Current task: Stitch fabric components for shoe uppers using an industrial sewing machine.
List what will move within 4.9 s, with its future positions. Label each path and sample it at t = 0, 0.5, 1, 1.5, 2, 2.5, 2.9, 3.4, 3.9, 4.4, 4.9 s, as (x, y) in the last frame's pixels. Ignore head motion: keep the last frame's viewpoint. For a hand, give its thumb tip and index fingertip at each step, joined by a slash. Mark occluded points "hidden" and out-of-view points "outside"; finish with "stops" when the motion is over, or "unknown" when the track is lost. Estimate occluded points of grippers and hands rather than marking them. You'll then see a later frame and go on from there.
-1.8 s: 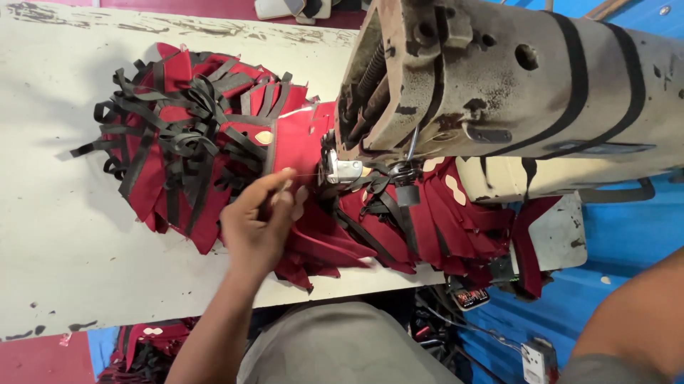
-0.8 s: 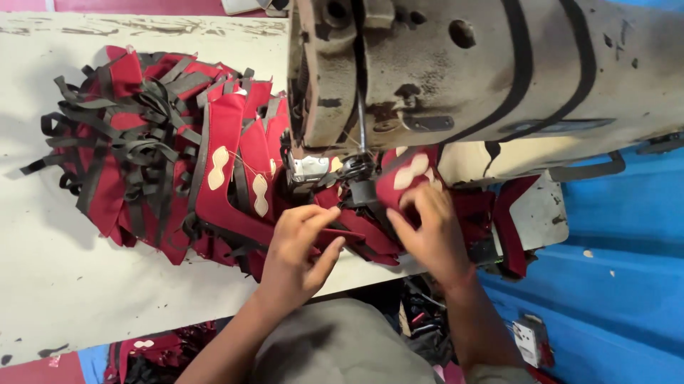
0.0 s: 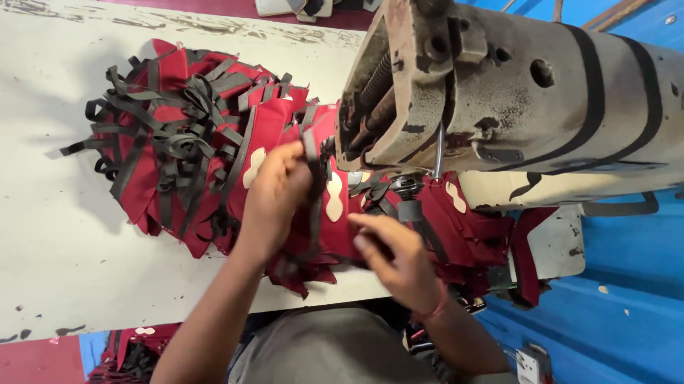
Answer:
red shoe upper with cream patch and grey trim: (333, 213) (319, 215) (312, 211) (343, 202) (326, 197) (333, 185) (326, 171) (319, 166) (328, 180) stops
left hand: (306, 167)/(313, 157) (319, 196)/(324, 177) (304, 191)/(314, 182) (330, 197)/(322, 185) (314, 174)/(319, 160) (314, 175)/(311, 160) (314, 179)/(297, 175) (284, 163)/(277, 137) (316, 187)/(319, 172) (317, 182)/(321, 166) (310, 186)/(318, 169)
right hand: (360, 241)/(354, 220) (332, 253)/(339, 203) (326, 248)/(333, 195) (381, 216)/(357, 195) (349, 230)/(338, 198) (370, 203)/(346, 186) (359, 191)/(364, 177) (345, 203)/(368, 175) (674, 220)/(668, 203) (671, 190)/(668, 169) (456, 260)/(445, 244)

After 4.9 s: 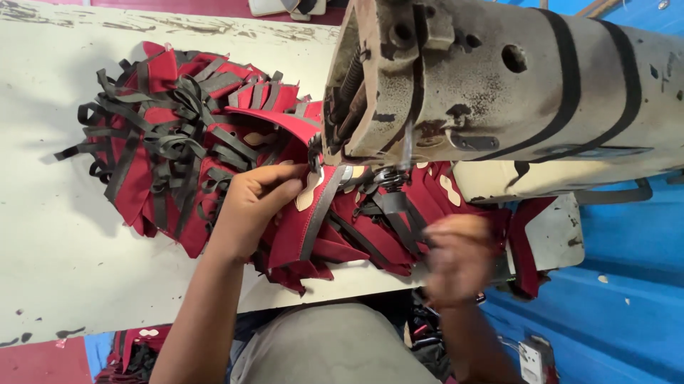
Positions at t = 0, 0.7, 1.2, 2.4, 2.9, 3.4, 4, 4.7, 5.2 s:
red shoe upper with cream patch and grey trim: (312, 179) (303, 170) (306, 162) (287, 147) (301, 193) (300, 213) (296, 215) (304, 206) (315, 207)
left hand: (296, 185)/(304, 168) (302, 197)/(301, 179) (303, 182)/(301, 162) (295, 174)/(283, 168) (289, 158)/(307, 147) (303, 185)/(309, 169) (306, 187)/(317, 166) (302, 173)/(313, 149) (313, 187)/(302, 140)
right hand: (445, 252)/(434, 237) (331, 240)/(332, 212) (330, 233)/(330, 200) (352, 190)/(341, 177) (352, 166)/(342, 148) (309, 240)/(308, 214) (302, 247)/(301, 215) (619, 175)/(652, 143) unknown

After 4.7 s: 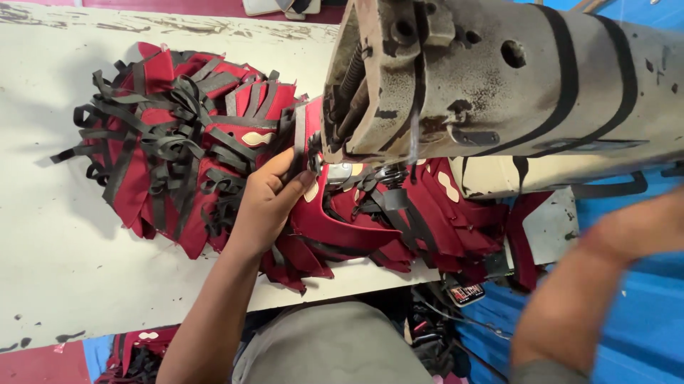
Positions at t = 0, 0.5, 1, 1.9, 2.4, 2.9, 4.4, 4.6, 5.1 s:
red shoe upper with cream patch and grey trim: (312, 208) (324, 209) (254, 163) (239, 182) stops
red shoe upper with cream patch and grey trim: hidden hidden hidden (335, 244) (329, 239) (320, 218) (317, 216) (332, 208) (316, 206)
left hand: (309, 175)/(319, 151) (319, 188)/(309, 142) (254, 163)/(246, 129) (347, 255)/(346, 234) (247, 186)/(281, 181) (302, 186)/(305, 177) (308, 206)/(309, 186) (320, 203)/(308, 182) (307, 181)/(310, 156)

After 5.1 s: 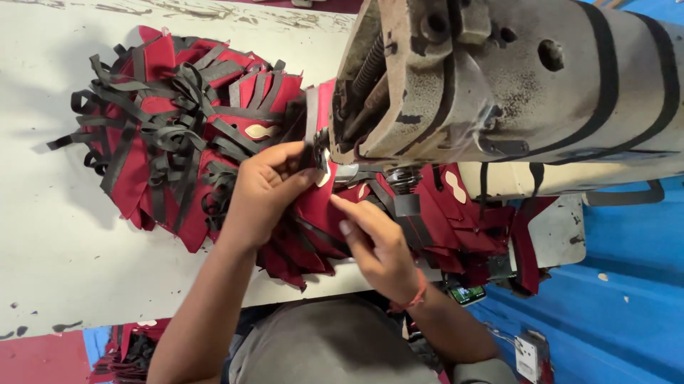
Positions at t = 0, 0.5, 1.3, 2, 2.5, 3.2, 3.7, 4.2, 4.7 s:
red shoe upper with cream patch and grey trim: (321, 197) (329, 186) (319, 161) (310, 190) (318, 184) (319, 182) (319, 177) (328, 174) (315, 162)
left hand: (312, 172)/(316, 146) (315, 170)/(311, 147) (294, 171)/(281, 127) (271, 151)/(295, 165) (312, 181)/(312, 162) (298, 187)/(306, 174) (309, 193)/(313, 173) (320, 187)/(312, 165) (308, 166)/(312, 143)
right hand: (346, 225)/(333, 200) (367, 196)/(346, 181) (340, 204)/(355, 172) (361, 208)/(366, 190) (328, 225)/(326, 199) (319, 241)/(322, 212) (328, 241)/(337, 198) (363, 217)/(351, 187) (315, 228)/(329, 189)

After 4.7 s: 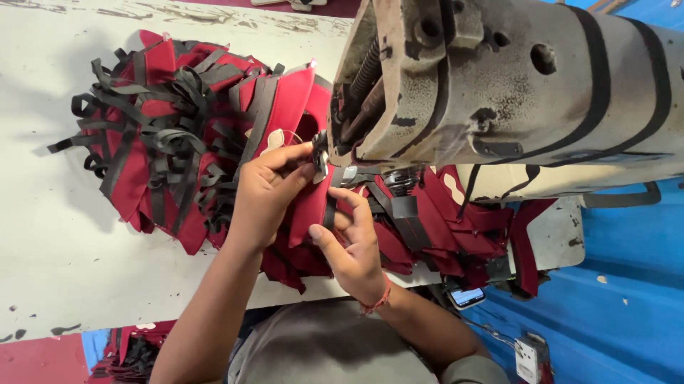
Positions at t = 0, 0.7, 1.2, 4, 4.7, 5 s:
red shoe upper with cream patch and grey trim: (315, 165) (306, 150) (301, 145) (324, 199) (236, 174) (234, 192)
left hand: (309, 169)/(313, 147) (310, 172)/(298, 163) (309, 170)/(299, 166) (323, 183)/(289, 115) (237, 161)/(202, 126) (207, 218)/(163, 200)
right hand: (316, 231)/(329, 191) (366, 188)/(357, 172) (372, 184)/(370, 187) unknown

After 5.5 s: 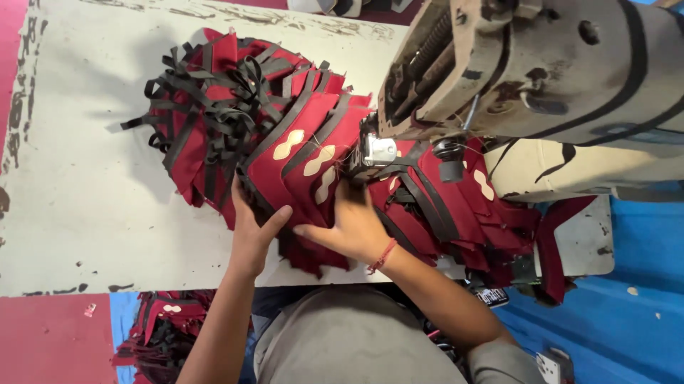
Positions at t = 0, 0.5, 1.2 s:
red shoe upper with cream patch and grey trim: (325, 194) (273, 139) hidden
red shoe upper with cream patch and grey trim: (310, 176) (265, 110) hidden
red shoe upper with cream patch and grey trim: (276, 165) (243, 95) hidden
bunch of red shoe uppers with black loops: (248, 139) (219, 119) (252, 144)
left hand: (288, 207)/(241, 164) (211, 142)/(154, 89) (306, 169)/(313, 134)
right hand: (300, 229)/(334, 181) (255, 162)/(259, 141) (382, 240)/(386, 213)

